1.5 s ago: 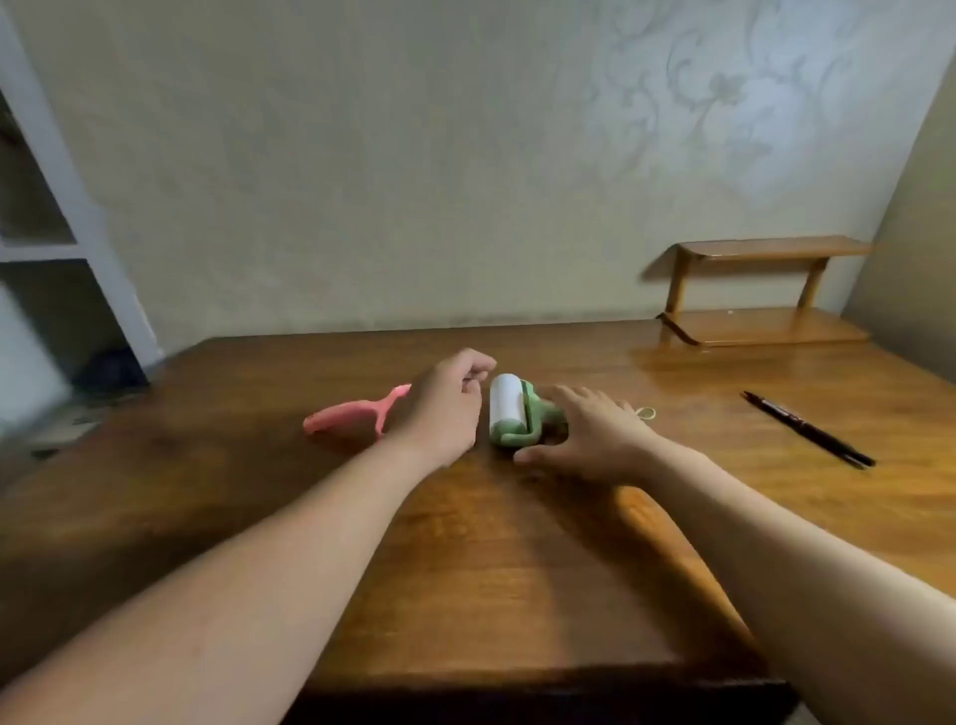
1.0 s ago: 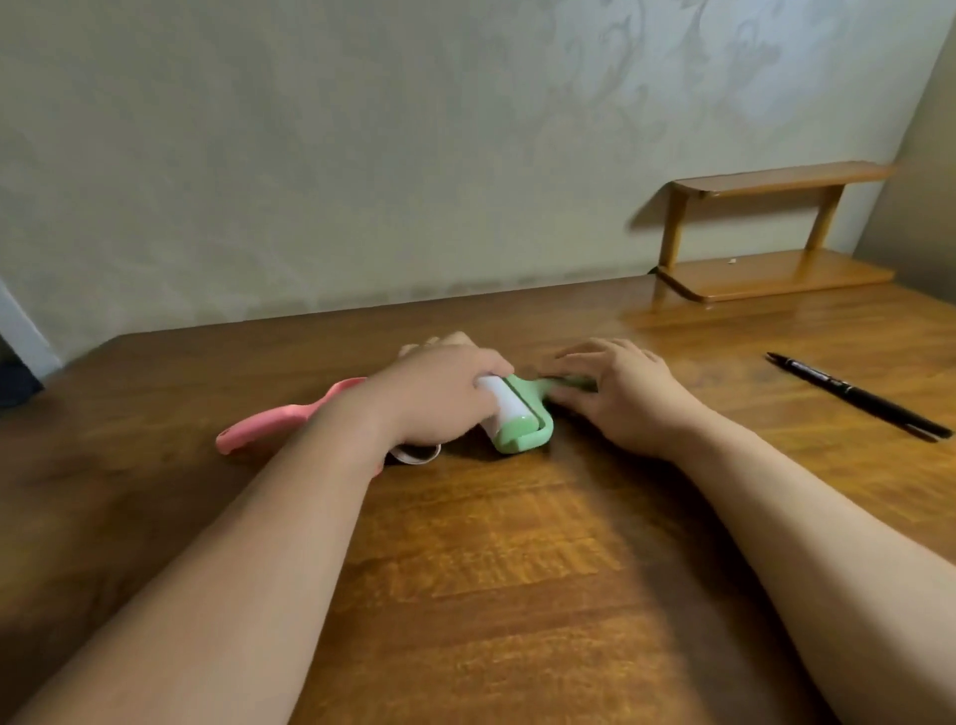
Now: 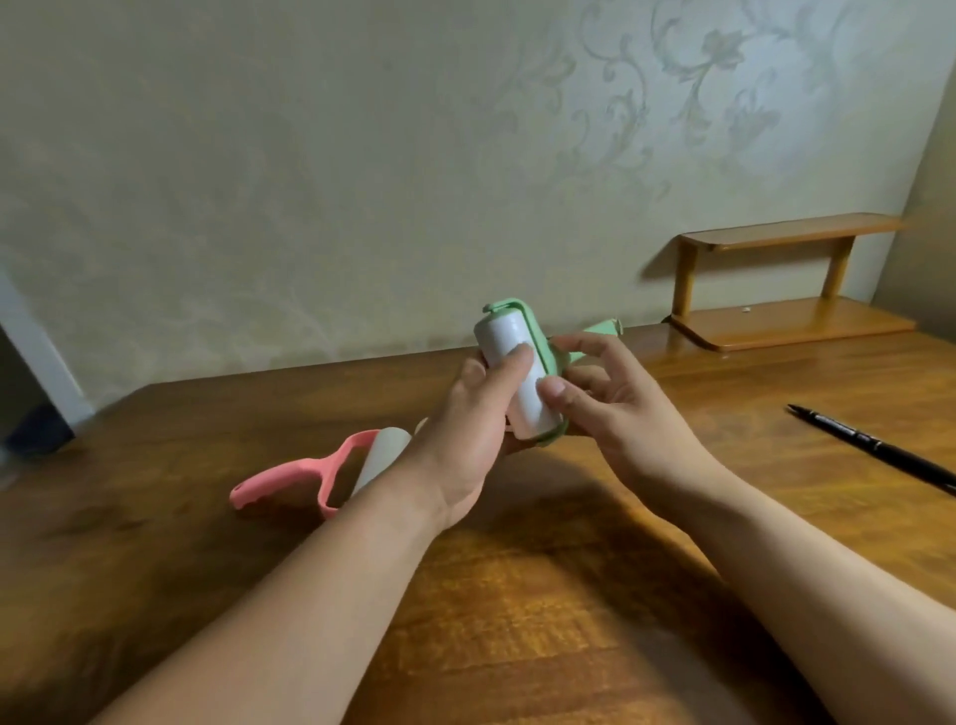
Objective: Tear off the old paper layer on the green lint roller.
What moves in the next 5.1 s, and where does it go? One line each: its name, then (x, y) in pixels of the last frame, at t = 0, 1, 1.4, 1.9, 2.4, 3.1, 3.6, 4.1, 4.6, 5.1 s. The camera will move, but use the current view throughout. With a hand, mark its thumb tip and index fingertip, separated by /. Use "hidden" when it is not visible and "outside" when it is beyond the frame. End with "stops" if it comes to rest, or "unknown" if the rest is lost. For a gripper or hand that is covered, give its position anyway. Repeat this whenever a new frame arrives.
green lint roller: (529, 369) (531, 403) (530, 413) (530, 416) (510, 416) (519, 414) (514, 409) (509, 426) (481, 397) (544, 376)
left hand: (534, 347)/(528, 353) (555, 411)/(507, 368) (525, 402)/(521, 377) (535, 394)/(512, 371) (544, 398)/(497, 379) (558, 402)/(518, 374) (535, 395)/(513, 366) (496, 394)/(522, 390) (429, 371)/(465, 366) (521, 372)/(434, 307)
right hand: (547, 380)/(557, 342) (554, 383)/(524, 368) (545, 381)/(522, 369) (550, 391)/(527, 369) (549, 386)/(543, 379) (556, 385)/(555, 398) (549, 388)/(552, 397) (554, 389)/(549, 395) (528, 410)/(519, 446) (583, 353)/(564, 374)

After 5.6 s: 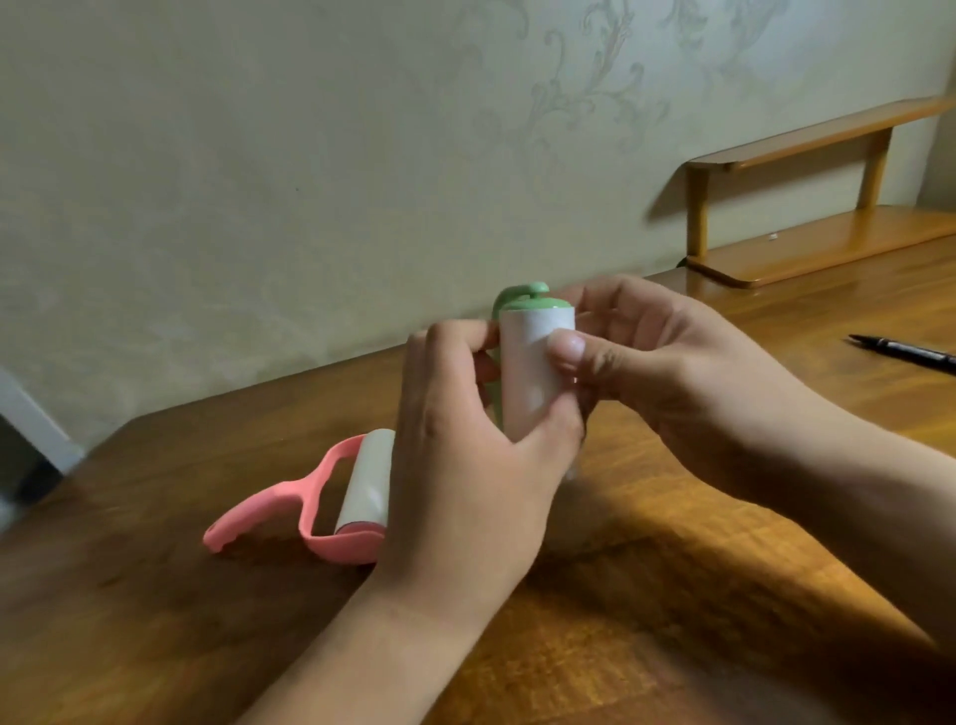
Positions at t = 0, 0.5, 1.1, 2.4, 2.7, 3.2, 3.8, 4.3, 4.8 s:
green lint roller: (533, 375) (510, 380) (513, 387) (516, 393) (514, 387) (503, 376) stops
left hand: (577, 390)/(516, 337) (573, 387)/(486, 288) (565, 404)/(487, 291) (565, 413)/(499, 298) (568, 404)/(493, 292) (549, 383)/(468, 286) (547, 377)/(465, 283) (553, 385)/(463, 284) (543, 378)/(459, 286)
right hand: (571, 351)/(543, 331) (573, 340)/(540, 340) (561, 343)/(548, 362) (570, 342)/(563, 378) (575, 331)/(558, 371) (551, 357)/(524, 351) (562, 358)/(518, 352) (560, 355)/(521, 348) (551, 363)/(521, 350)

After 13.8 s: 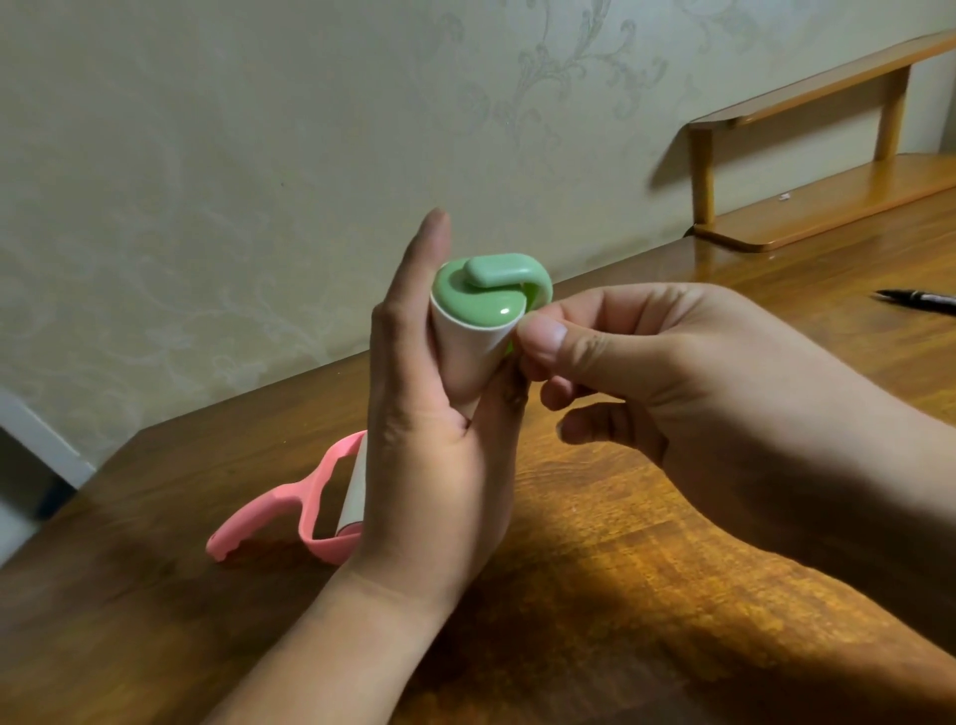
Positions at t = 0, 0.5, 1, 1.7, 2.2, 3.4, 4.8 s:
green lint roller: (480, 339) (502, 339) (510, 343) (496, 356) (508, 337) (510, 331) (497, 377)
right hand: (540, 342)/(523, 371) (535, 339)/(529, 357) (557, 352)/(558, 359) (539, 334)/(550, 331) (568, 317)/(550, 287) (563, 320)/(544, 305) (549, 276)/(537, 330)

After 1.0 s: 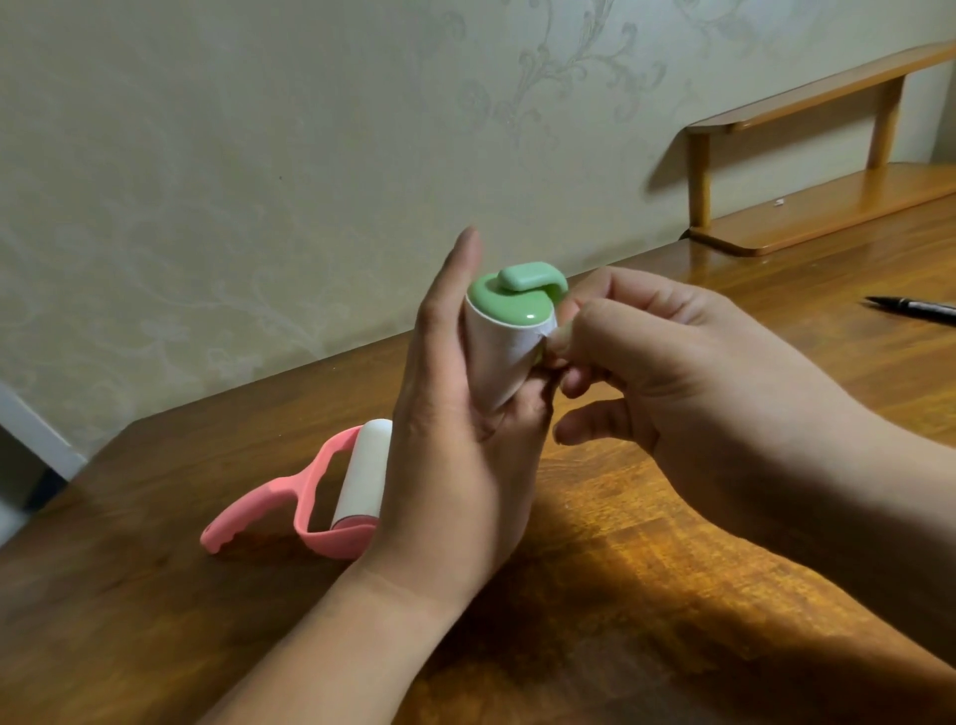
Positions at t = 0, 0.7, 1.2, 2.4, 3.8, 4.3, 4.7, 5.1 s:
green lint roller: (508, 341) (494, 354) (506, 336) (508, 330) (495, 375) (496, 358) (494, 371) (485, 370)
left hand: (541, 385)/(459, 250) (548, 353)/(482, 293) (550, 339)/(498, 275) (564, 361)/(464, 248) (483, 339)/(500, 307) (500, 331)/(505, 288) (445, 303)/(493, 289) (435, 292)/(472, 296)
right hand: (554, 351)/(555, 358) (537, 333)/(547, 330) (565, 317)/(548, 287) (561, 320)/(541, 304) (548, 276)/(534, 329) (556, 322)/(546, 354) (553, 335)/(541, 365) (569, 335)/(558, 376)

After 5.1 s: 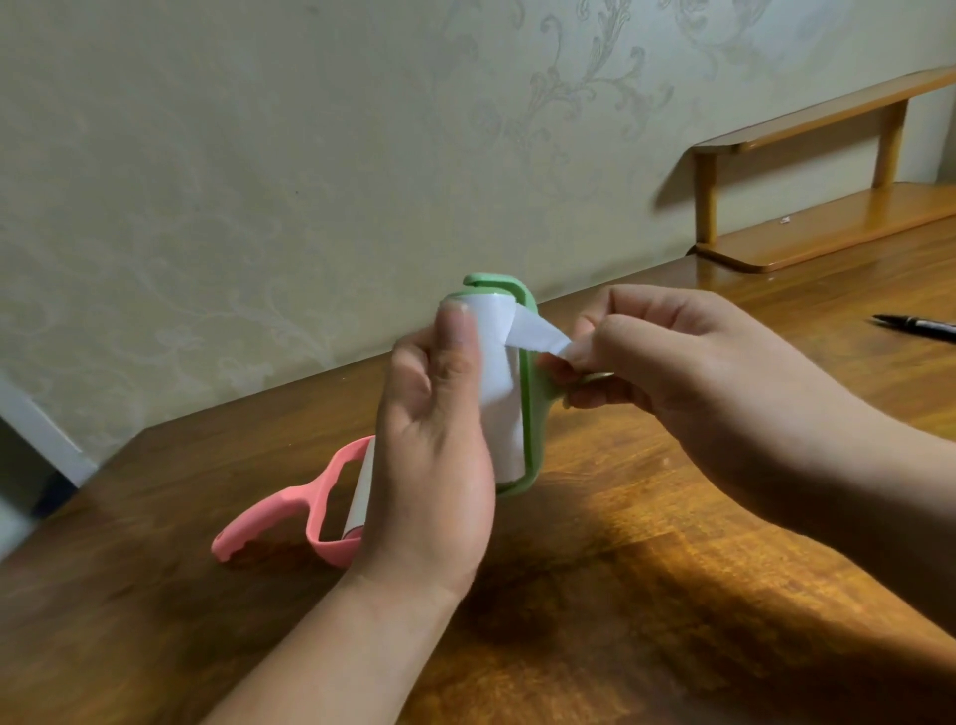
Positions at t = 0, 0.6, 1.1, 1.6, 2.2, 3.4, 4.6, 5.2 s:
green lint roller: (499, 384) (503, 364) (513, 362) (517, 356) (503, 348) (503, 346) (471, 367) (453, 372)
left hand: (452, 308)/(486, 311) (419, 302)/(467, 300) (502, 342)/(488, 331) (550, 352)/(514, 331) (548, 374)/(473, 323) (504, 335)/(506, 315) (416, 325)/(455, 321) (444, 303)/(452, 325)
right hand: (581, 350)/(570, 390) (564, 345)/(546, 301) (581, 334)/(580, 352) (573, 377)/(561, 348) (556, 337)/(560, 370) (586, 334)/(595, 340) (577, 368)/(613, 391) (568, 320)/(572, 351)

